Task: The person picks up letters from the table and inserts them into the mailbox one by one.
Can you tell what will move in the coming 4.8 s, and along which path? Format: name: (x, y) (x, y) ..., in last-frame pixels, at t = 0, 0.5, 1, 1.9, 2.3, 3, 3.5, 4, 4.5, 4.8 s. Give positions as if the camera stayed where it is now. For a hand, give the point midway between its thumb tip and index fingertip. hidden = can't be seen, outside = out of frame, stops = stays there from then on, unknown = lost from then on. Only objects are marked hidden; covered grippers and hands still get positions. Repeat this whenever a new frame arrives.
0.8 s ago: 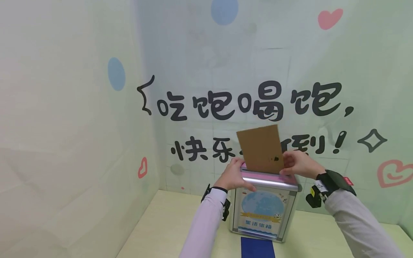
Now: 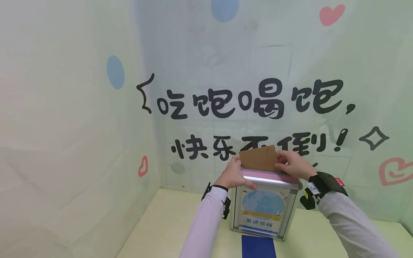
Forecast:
brown paper envelope: (260, 161) (268, 157) hidden hidden hidden hidden hidden hidden hidden hidden
dark blue envelope: (259, 249) (259, 249) (259, 249) (259, 249) (259, 249) (259, 249) (261, 251) (261, 251) (260, 247) (250, 249)
left hand: (248, 171) (248, 170) (248, 170) (248, 169) (247, 179) (260, 244) outside outside outside outside
right hand: (270, 161) (275, 155) (275, 154) (274, 175) stops

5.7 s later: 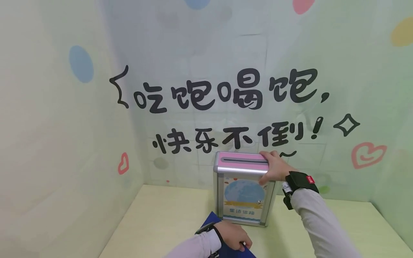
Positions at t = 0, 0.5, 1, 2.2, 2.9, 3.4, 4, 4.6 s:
dark blue envelope: (227, 247) (226, 243) (225, 229) (225, 155) (238, 129) (241, 130) (247, 137) (249, 146)
left hand: (240, 246) (229, 229) (222, 209) (208, 138) (219, 115) (222, 120) (226, 128) (230, 141)

